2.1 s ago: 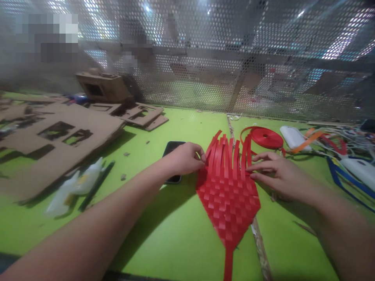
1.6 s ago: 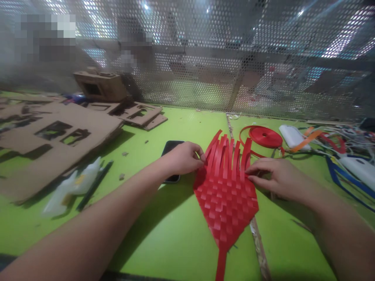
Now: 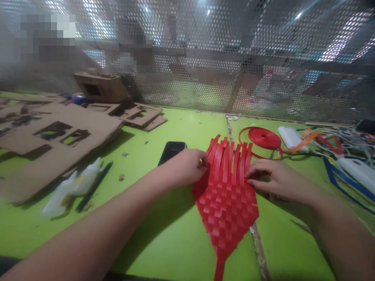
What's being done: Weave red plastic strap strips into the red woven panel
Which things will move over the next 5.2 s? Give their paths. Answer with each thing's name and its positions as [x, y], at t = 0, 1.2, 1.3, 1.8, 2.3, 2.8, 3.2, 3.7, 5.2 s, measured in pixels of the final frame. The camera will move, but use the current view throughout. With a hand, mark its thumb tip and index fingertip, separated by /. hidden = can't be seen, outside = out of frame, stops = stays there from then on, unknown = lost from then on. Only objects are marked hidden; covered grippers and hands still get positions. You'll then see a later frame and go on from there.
red woven strap panel: [226, 197] [226, 197] [226, 197] [226, 198] [226, 199] [221, 182] [221, 181] [220, 181] [216, 175]
left hand: [207, 169]/[206, 170] [215, 173]/[213, 175] [214, 174]/[212, 175] [215, 173]/[214, 175] [229, 195]/[224, 176] [248, 213]/[231, 170] [246, 218]/[222, 165] [245, 215]/[221, 168] [241, 210]/[217, 167]
right hand: [251, 182]/[247, 182] [249, 182]/[247, 181] [249, 181]/[247, 181] [250, 184]/[249, 183] [250, 189]/[246, 186] [242, 169]/[237, 167] [243, 168]/[236, 168] [241, 179]/[236, 170] [240, 162]/[239, 161]

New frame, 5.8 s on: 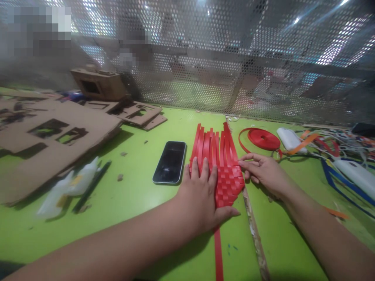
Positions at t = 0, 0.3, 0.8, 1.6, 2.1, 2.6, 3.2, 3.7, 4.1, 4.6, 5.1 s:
right hand: [238, 162]/[238, 163] [239, 164]/[238, 163] [238, 166]/[237, 164] [236, 167]/[234, 165] [237, 167]/[234, 164] [239, 165]/[235, 164] [235, 166]/[234, 166] [234, 169]/[239, 164] [235, 163]/[239, 164] [233, 163]/[239, 163] [231, 166]/[239, 163]

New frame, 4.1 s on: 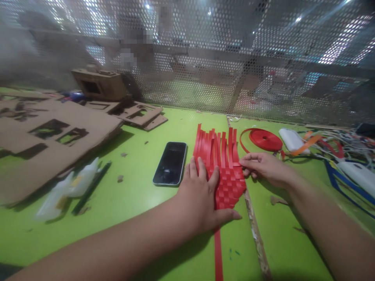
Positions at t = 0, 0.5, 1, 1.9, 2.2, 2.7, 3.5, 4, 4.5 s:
left hand: [247, 216]/[218, 167] [246, 217]/[218, 168] [248, 217]/[218, 167] [244, 216]/[217, 168] [248, 219]/[218, 166] [248, 216]/[218, 166] [247, 212]/[216, 164] [242, 195]/[214, 164] [242, 196]/[214, 163]
right hand: [237, 164]/[241, 166] [235, 165]/[240, 165] [233, 167]/[240, 164] [234, 165]/[239, 163] [235, 166]/[239, 162] [234, 165]/[225, 163] [235, 166]/[225, 165] [232, 168]/[225, 165] [230, 168]/[224, 166]

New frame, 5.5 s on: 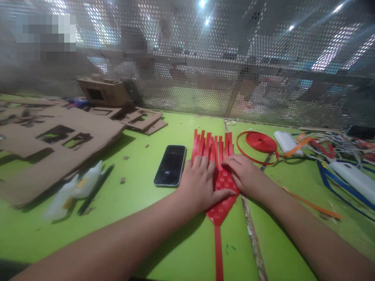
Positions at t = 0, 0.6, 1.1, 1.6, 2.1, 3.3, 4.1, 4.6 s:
left hand: [238, 191]/[212, 166] [249, 214]/[241, 173] unknown
right hand: [231, 169]/[222, 166] [263, 156]/[257, 155] [243, 173]/[232, 173] [267, 159]/[261, 158] [275, 160]/[272, 161] [246, 171]/[237, 160] [252, 157]/[253, 162] [247, 160]/[244, 160]

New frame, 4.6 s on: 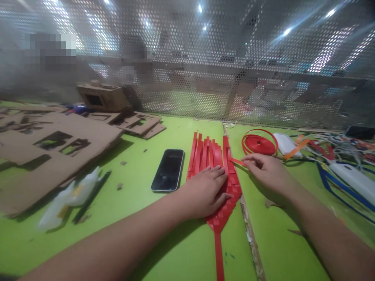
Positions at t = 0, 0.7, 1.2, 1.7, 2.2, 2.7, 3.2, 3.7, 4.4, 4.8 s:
right hand: [245, 163]/[242, 164] [241, 165]/[237, 165] [240, 166]/[238, 167] [239, 165]/[235, 161] [241, 165]/[236, 164] [239, 164]/[237, 165] [239, 165]/[237, 168] [241, 162]/[238, 161] [241, 161]/[239, 159] [240, 163]/[237, 162]

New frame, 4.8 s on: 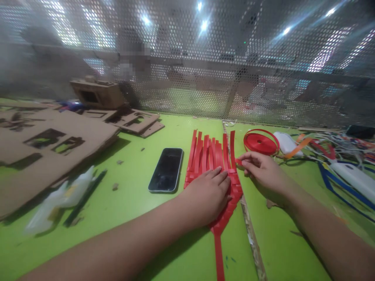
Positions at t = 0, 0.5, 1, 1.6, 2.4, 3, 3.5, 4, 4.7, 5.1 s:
right hand: [240, 162]/[237, 161] [237, 167]/[236, 163] [239, 165]/[235, 163] [238, 168]/[236, 164] [238, 166]/[231, 163] [239, 169]/[226, 166] [233, 168]/[224, 164] [238, 165]/[227, 161] [237, 164]/[227, 158] [236, 165]/[228, 162]

